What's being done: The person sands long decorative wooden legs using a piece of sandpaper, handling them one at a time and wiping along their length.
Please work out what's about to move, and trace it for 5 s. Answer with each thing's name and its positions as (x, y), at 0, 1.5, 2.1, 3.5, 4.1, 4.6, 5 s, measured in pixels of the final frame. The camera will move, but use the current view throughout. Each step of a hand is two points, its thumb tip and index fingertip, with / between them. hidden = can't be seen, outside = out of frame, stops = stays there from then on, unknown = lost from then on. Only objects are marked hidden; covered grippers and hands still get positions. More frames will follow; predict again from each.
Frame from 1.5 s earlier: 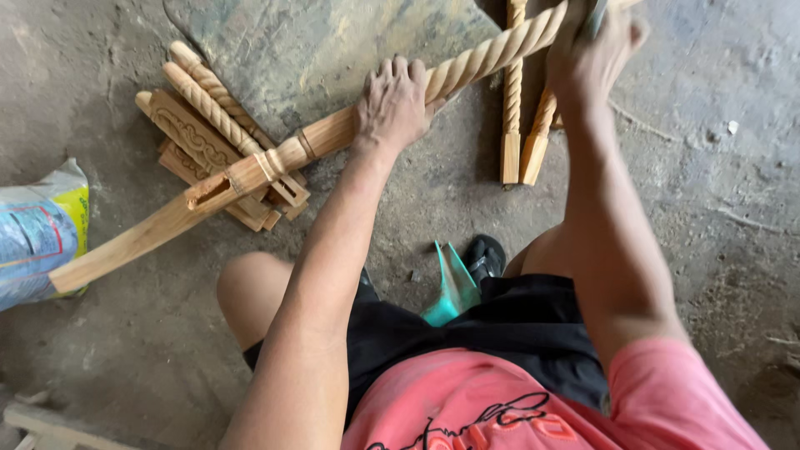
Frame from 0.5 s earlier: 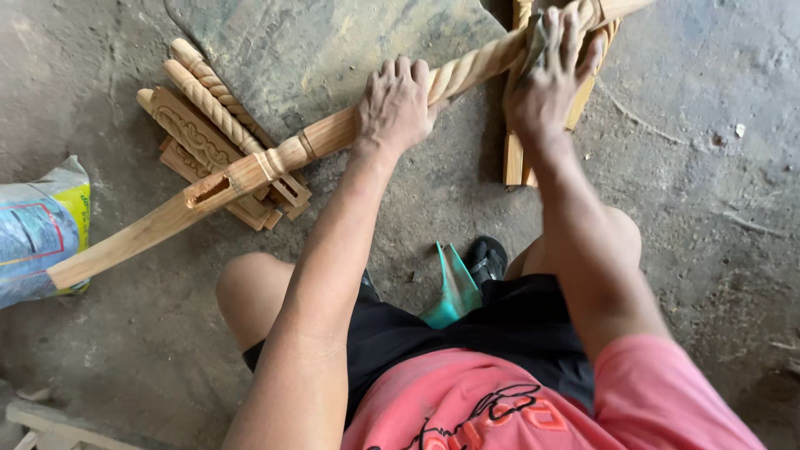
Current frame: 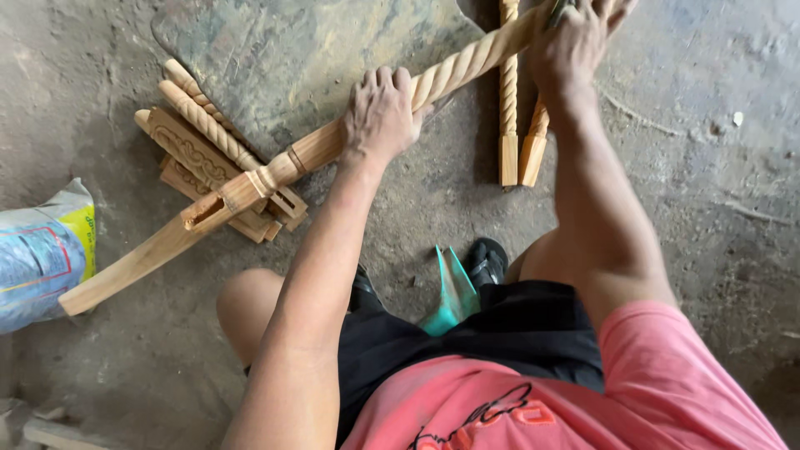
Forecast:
long twisted wooden leg: (319, 146) (344, 209) (356, 197) (336, 159) (336, 155) (327, 161) (330, 163)
dark folded sandpaper: (552, 15) (457, 199) (772, 176) outside (543, 96) outside outside
left hand: (427, 103)/(400, 85) (291, 211)/(280, 239) (234, 288)/(287, 250) (458, 107)/(432, 85) stops
right hand: (542, 12)/(538, 16) (452, 207)/(456, 206) (780, 188)/(748, 164) outside (547, 79)/(563, 50) outside/(557, 4) unknown

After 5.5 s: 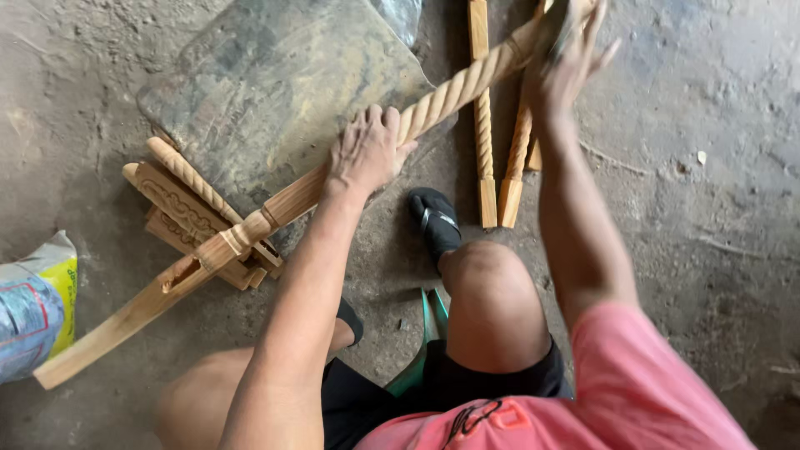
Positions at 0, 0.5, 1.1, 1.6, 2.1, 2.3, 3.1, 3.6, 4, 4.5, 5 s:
long twisted wooden leg: (308, 191) (307, 196) (306, 192) (301, 194) (321, 167) (338, 162) (312, 197) stops
dark folded sandpaper: (554, 31) (568, 33) (533, 69) (537, 35) (558, 164) (542, 176) (462, 74) (412, 136) (455, 94) (456, 113) (541, 53)
left hand: (414, 145)/(388, 127) (415, 150)/(389, 132) (414, 146)/(386, 127) (414, 140)/(386, 118) (314, 191)/(298, 171) (344, 190)/(323, 173) (384, 164)/(350, 143) (398, 159)/(360, 137) (395, 168)/(360, 110) (393, 166)/(363, 109) (393, 169)/(366, 135)
right hand: (567, 18)/outside (581, 31)/outside (528, 40)/(549, 10) (526, 47)/(524, 15) (542, 160)/(535, 163) (525, 181)/(532, 175) (435, 89)/(428, 71) (433, 115)/(427, 103) (439, 109)/(438, 96) (492, 102)/(485, 57) (521, 66)/(528, 25)

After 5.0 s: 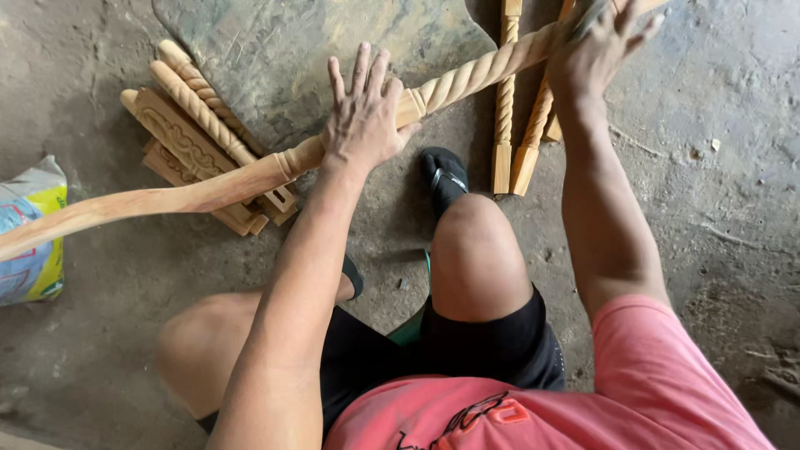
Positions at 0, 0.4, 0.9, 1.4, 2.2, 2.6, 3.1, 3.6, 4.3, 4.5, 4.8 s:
long twisted wooden leg: (319, 149) (316, 142) (318, 146) (319, 141) (330, 126) (344, 110) (331, 125) (337, 127) (320, 138) (325, 147) (324, 145)
dark folded sandpaper: (582, 20) (584, 21) (588, 64) (475, 72) (567, 77) (409, 122) (390, 122) (368, 147) outside (419, 95) (465, 62)
left hand: (414, 127)/(389, 88) (413, 124)/(389, 83) (412, 127)/(388, 85) (409, 123)/(386, 94) (349, 146)/(320, 97) (255, 193)/(211, 159) (320, 202)/(271, 143) (131, 261)/(41, 221) (414, 106)/(385, 80) (411, 103)/(389, 81) (418, 110)/(389, 85)
right hand: (560, 32)/outside (580, 9)/outside (579, 68)/(601, 37) (477, 92)/(476, 53) (561, 90)/(551, 75) (412, 129)/(411, 121) (395, 144)/(417, 148) (364, 150)/(393, 158) outside (517, 43)/(492, 10) (498, 64)/(470, 33)

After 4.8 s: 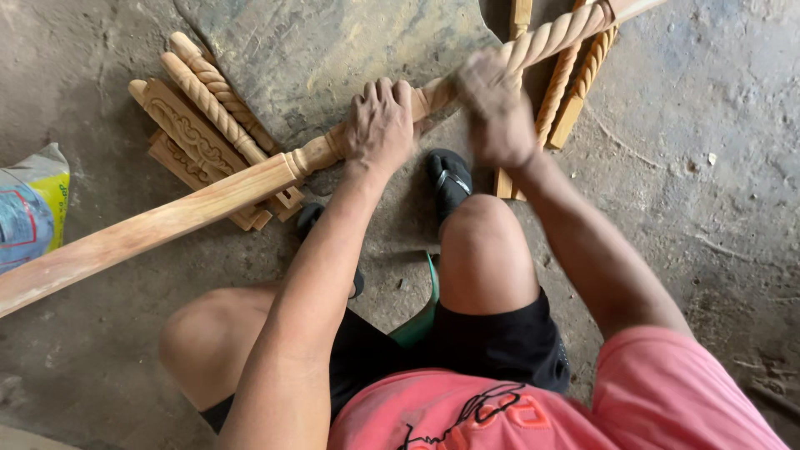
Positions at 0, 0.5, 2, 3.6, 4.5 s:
long twisted wooden leg: (330, 148) (333, 148) (321, 133) stops
dark folded sandpaper: (472, 77) (565, 26) (444, 88) (594, 47) (486, 92)
left hand: (424, 120)/(398, 93) (429, 118)/(397, 89) (431, 128)/(390, 79) (433, 122)/(397, 87) (433, 116)/(399, 76)
right hand: (504, 81)/(480, 50) (535, 55)/(517, 28) (481, 80)/(458, 65) (601, 21)/outside (489, 91)/(489, 86)

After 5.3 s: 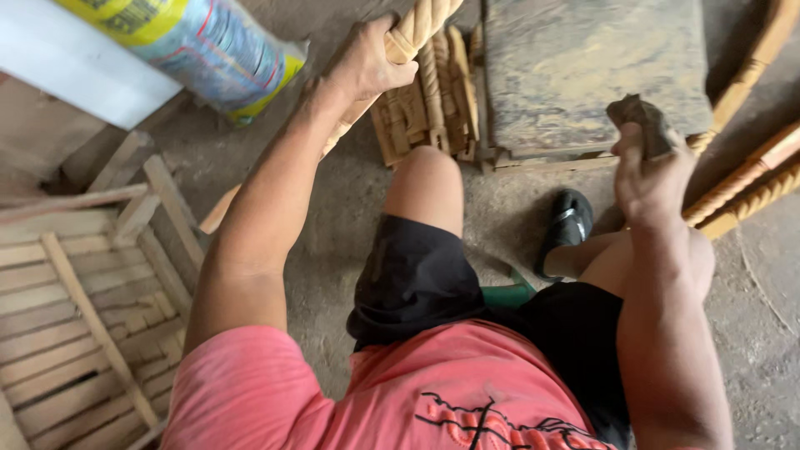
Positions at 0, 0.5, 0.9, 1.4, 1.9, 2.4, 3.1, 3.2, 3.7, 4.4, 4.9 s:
long twisted wooden leg: (362, 94) (342, 89) (329, 86) (394, 100) (400, 103) (378, 125) stops
long twisted wooden leg, orange-toned: (732, 100) (732, 100) (732, 100) (732, 100) (732, 100) (732, 100) (728, 101) (738, 95) (698, 233) (657, 214) outside
dark folded sandpaper: (641, 122) (625, 126) (614, 121) (611, 109) (615, 94) outside (661, 199) (675, 198) (650, 390) (633, 351) outside
right hand: (644, 121)/(632, 114) (617, 132)/(607, 124) (606, 133)/(600, 125) (602, 114)/(596, 101) (602, 104)/(601, 91) outside (633, 199)/(654, 205) (647, 199)/(664, 203) (621, 387)/(633, 389) (608, 354)/(622, 344) (761, 265)/(771, 263)

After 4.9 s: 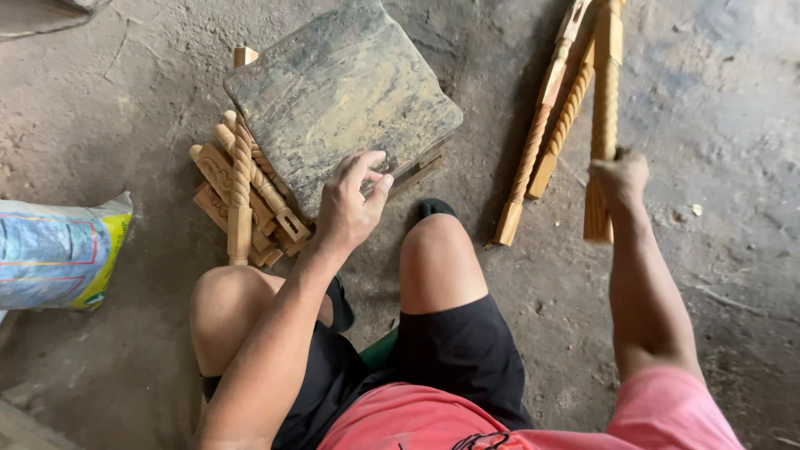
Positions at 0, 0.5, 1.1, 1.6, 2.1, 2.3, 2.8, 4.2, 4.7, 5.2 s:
long twisted wooden leg, orange-toned: (609, 44) (645, 93) (672, 155) (688, 145) (456, 100) (430, 127) (466, 59) (313, 132) (316, 130) (346, 140)
dark folded sandpaper: (621, 155) hidden hidden (638, 168) (534, 151) (499, 145) (382, 127) (510, 132) (514, 154) (518, 176)
worn square-topped work stool: (342, 106) (342, 106) (342, 106) (342, 106) (342, 106) (342, 106) (342, 106) (342, 106) (348, 94) (379, 107)
left hand: (387, 176)/(381, 152) (572, 217)/(561, 192) (581, 227)/(554, 230) (475, 217)/(502, 194) (207, 281)/(188, 264) (194, 291)/(173, 273) (292, 287)/(258, 266) (294, 163)/(280, 130) (315, 143)/(296, 113) (335, 156)/(327, 123)
right hand: (590, 168)/(597, 162) (635, 220)/(616, 216) (588, 193)/(574, 188) (619, 124)/(617, 132) (352, 154)/(360, 148) (331, 170)/(338, 166) (368, 134)/(381, 130) (528, 117)/(516, 126) (473, 88)/(449, 95) (531, 165)/(523, 165)

